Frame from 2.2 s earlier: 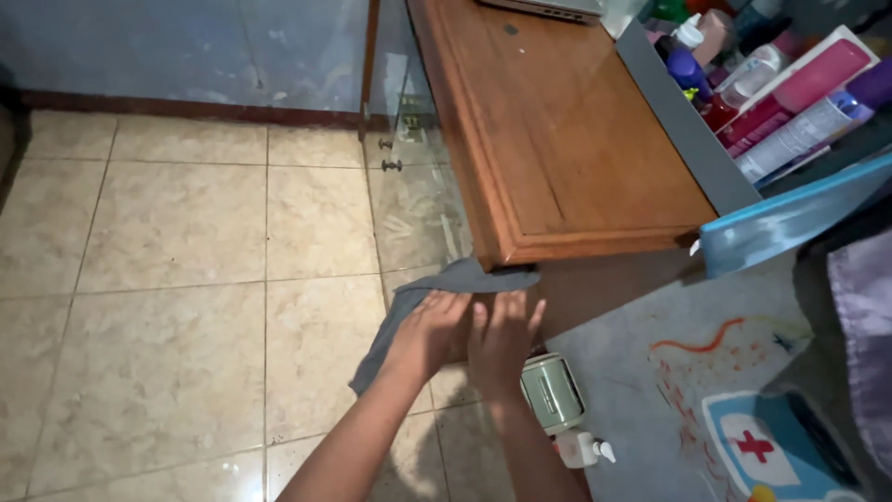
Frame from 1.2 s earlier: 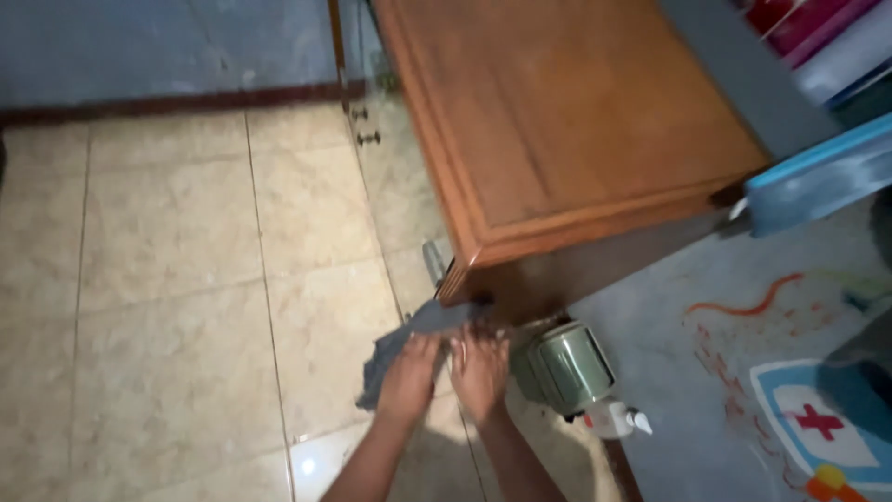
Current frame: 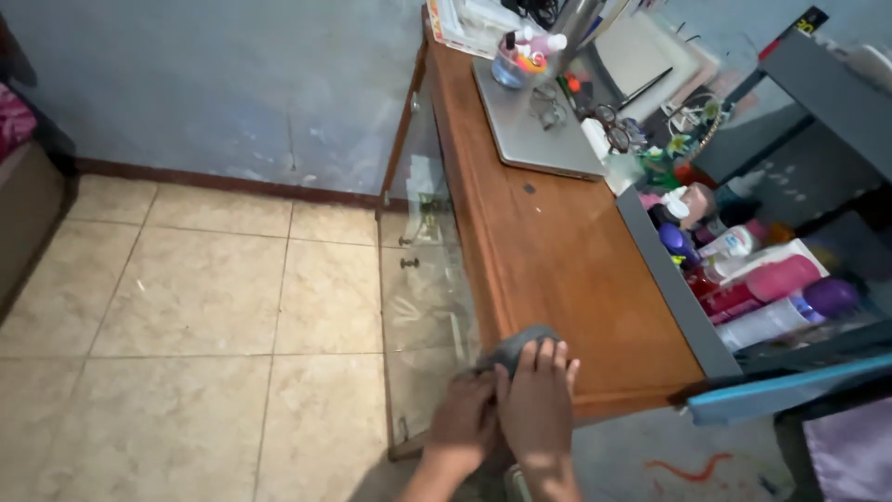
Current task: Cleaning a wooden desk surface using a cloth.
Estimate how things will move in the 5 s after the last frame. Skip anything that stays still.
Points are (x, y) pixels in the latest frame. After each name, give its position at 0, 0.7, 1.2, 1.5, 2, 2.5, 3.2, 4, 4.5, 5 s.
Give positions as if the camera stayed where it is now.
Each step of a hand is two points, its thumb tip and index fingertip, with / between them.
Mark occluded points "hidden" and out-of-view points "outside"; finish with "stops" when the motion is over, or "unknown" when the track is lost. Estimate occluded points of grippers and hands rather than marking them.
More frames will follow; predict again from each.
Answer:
dark gray cloth: (513, 354) (502, 318) (513, 243) (516, 204) (508, 257) (503, 312) (518, 405) (529, 322) (536, 356) (546, 383)
left hand: (491, 406)/(498, 379) (483, 311)/(497, 282) (505, 243)/(510, 223) (504, 205)/(507, 178) (501, 232)/(511, 210) (507, 309)/(508, 292) (518, 373)/(539, 370) (567, 311)/(559, 298) (595, 290)/(598, 290) (597, 348)/(614, 338)
right hand: (497, 364)/(532, 343) (498, 316)/(521, 295) (517, 247)/(516, 231) (518, 220)/(511, 203) (515, 257)/(508, 235) (518, 308)/(509, 296) (550, 416)/(541, 398) (577, 342)/(578, 338) (581, 333)/(627, 326) (600, 354)/(602, 347)

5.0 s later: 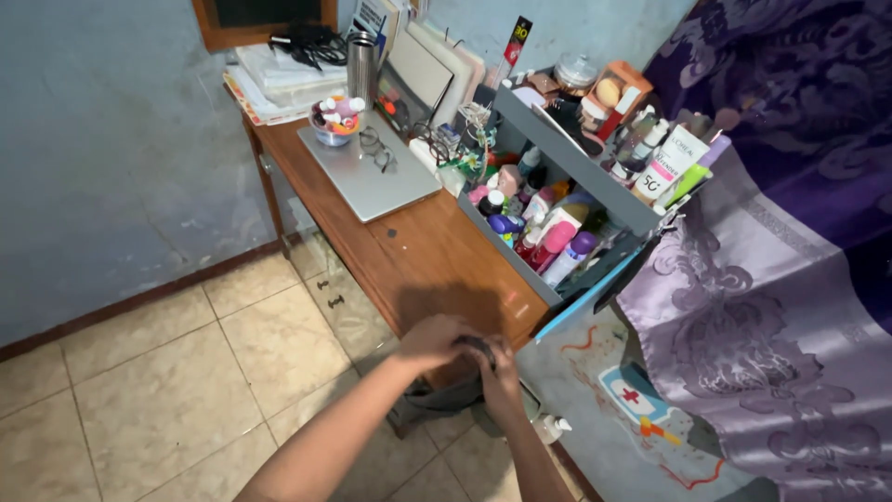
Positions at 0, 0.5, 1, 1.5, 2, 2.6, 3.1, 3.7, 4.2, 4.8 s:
dark gray cloth: (453, 388) (492, 406) (452, 404) (444, 398) (425, 369) (355, 268) (322, 228) (299, 200) (297, 196) (316, 213)
left hand: (472, 351)/(480, 337) (479, 380)/(473, 372) (448, 388)/(454, 374) (431, 370)/(431, 367) (405, 330)/(408, 325) (344, 264)/(348, 263) (314, 219)/(323, 216) (293, 196)/(297, 195) (292, 194)/(296, 192) (304, 210)/(309, 207)
right hand: (477, 351)/(477, 343) (497, 370)/(493, 351) (462, 390)/(461, 376) (448, 374)/(445, 369) (413, 333)/(415, 330) (353, 264)/(357, 259) (325, 225)/(326, 221) (301, 193)/(301, 192) (300, 193)/(299, 190) (309, 208)/(311, 203)

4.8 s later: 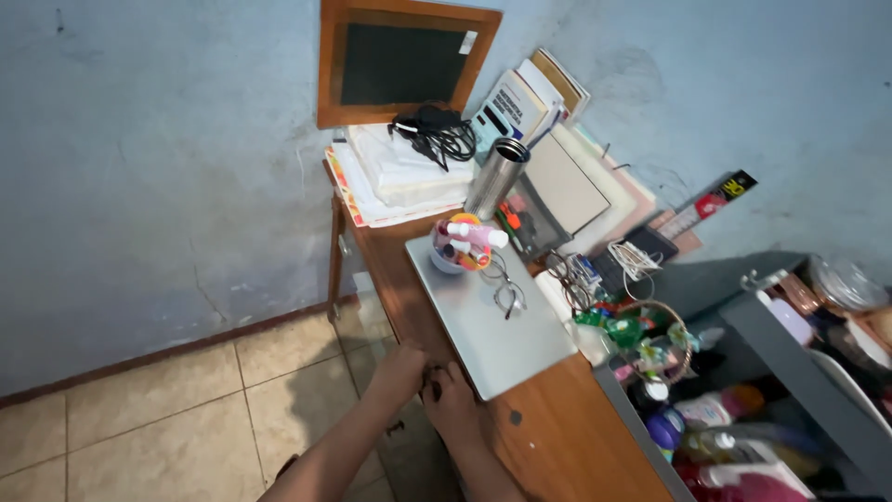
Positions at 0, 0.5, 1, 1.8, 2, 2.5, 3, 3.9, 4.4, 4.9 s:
dark gray cloth: (432, 386) (454, 431) (482, 492) outside outside outside outside outside outside outside
left hand: (415, 371)/(422, 367) (441, 416)/(443, 411) (461, 463)/(466, 457) outside outside outside outside outside outside outside
right hand: (428, 384)/(432, 376) (449, 430)/(457, 424) (474, 492)/(479, 479) outside outside outside outside outside outside outside

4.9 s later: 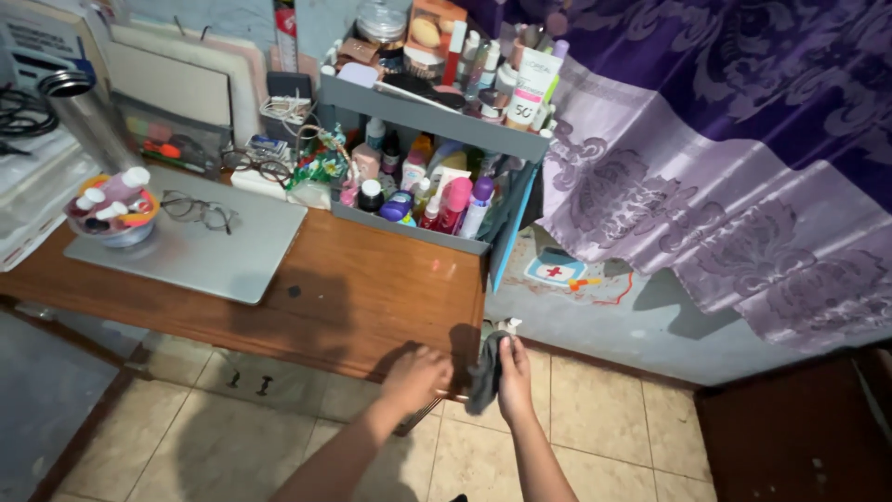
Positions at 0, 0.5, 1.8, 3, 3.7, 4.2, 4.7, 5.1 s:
dark gray cloth: (485, 371) (482, 411) (480, 374) (478, 337) (497, 439) (493, 393) (503, 329) (502, 350)
left hand: (441, 383)/(444, 377) (454, 371)/(463, 329) (454, 366)/(462, 326) (452, 363)/(459, 327) (454, 350)/(441, 311) (451, 363)/(463, 336) stops
right hand: (507, 339)/(498, 332) (473, 362)/(480, 358) (483, 347)/(487, 353) (481, 301)/(487, 304) (505, 374)/(509, 377) (491, 369)/(494, 372) (499, 304)/(504, 304) (494, 320)/(498, 325)

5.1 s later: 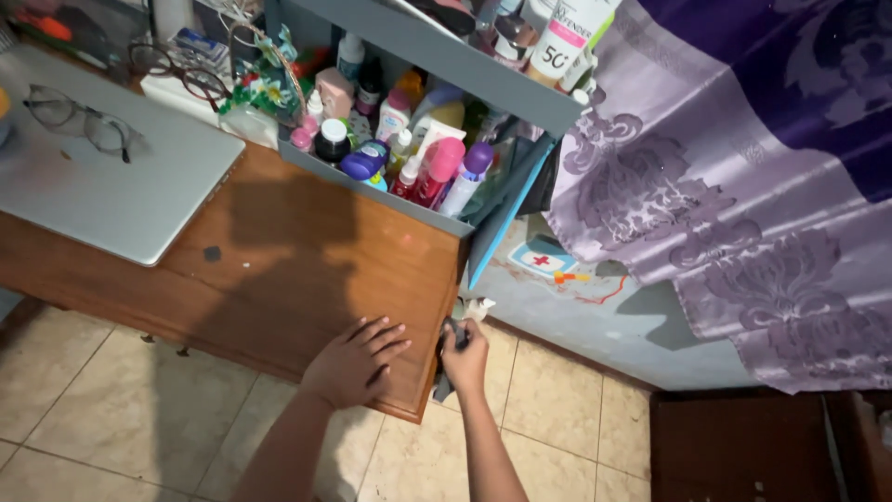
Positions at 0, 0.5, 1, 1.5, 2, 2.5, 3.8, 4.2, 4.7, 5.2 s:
dark gray cloth: (450, 363) (429, 434) (421, 426) (427, 295) (419, 325) (410, 346) (423, 298) (421, 326) (392, 404) (371, 415)
left hand: (387, 369)/(406, 341) (387, 374)/(407, 345) (381, 370)/(402, 346) (379, 348)/(379, 303) (376, 341)/(381, 303) (372, 351)/(387, 310) (372, 343)/(389, 300) (377, 344)/(389, 303) (381, 347)/(384, 303) (351, 337)/(376, 312)
right hand: (448, 325)/(452, 331) (429, 402)/(435, 413) (426, 381)/(429, 376) (426, 285)/(432, 278) (422, 306)/(433, 304) (411, 340)/(417, 338) (426, 285)/(428, 283) (423, 324)/(430, 293) (401, 396)/(419, 349) (366, 399)/(359, 354)

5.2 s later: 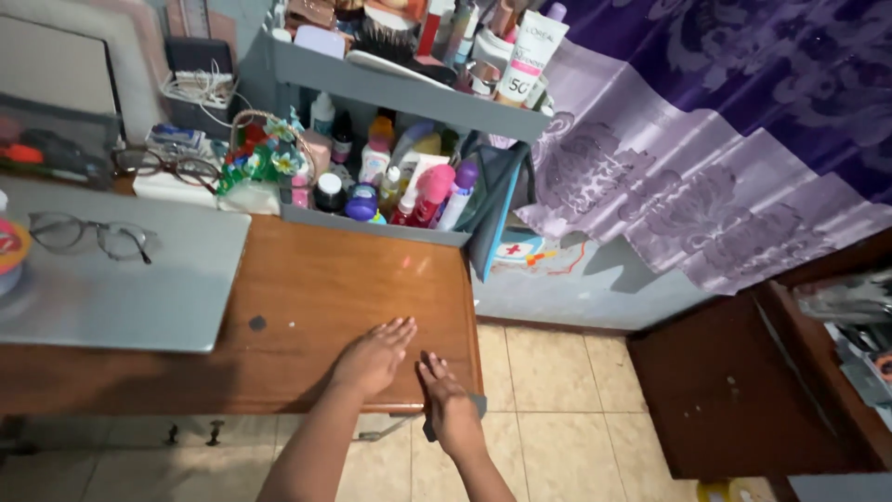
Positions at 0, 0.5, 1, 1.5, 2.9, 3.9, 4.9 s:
dark gray cloth: (446, 407) (461, 372) (457, 325) (461, 364) (434, 345) (458, 360) (457, 362)
left hand: (401, 353)/(413, 326) (400, 346)/(404, 310) (401, 339)/(394, 299) (379, 330)/(366, 299) (316, 339)/(320, 318) (314, 339)/(320, 310) (314, 338)/(322, 306)
right hand: (437, 396)/(419, 362) (417, 317)/(417, 287) (409, 273)/(405, 246) (407, 320)/(411, 287) (337, 277)/(355, 244) (418, 336)/(406, 296) (412, 350)/(391, 323)

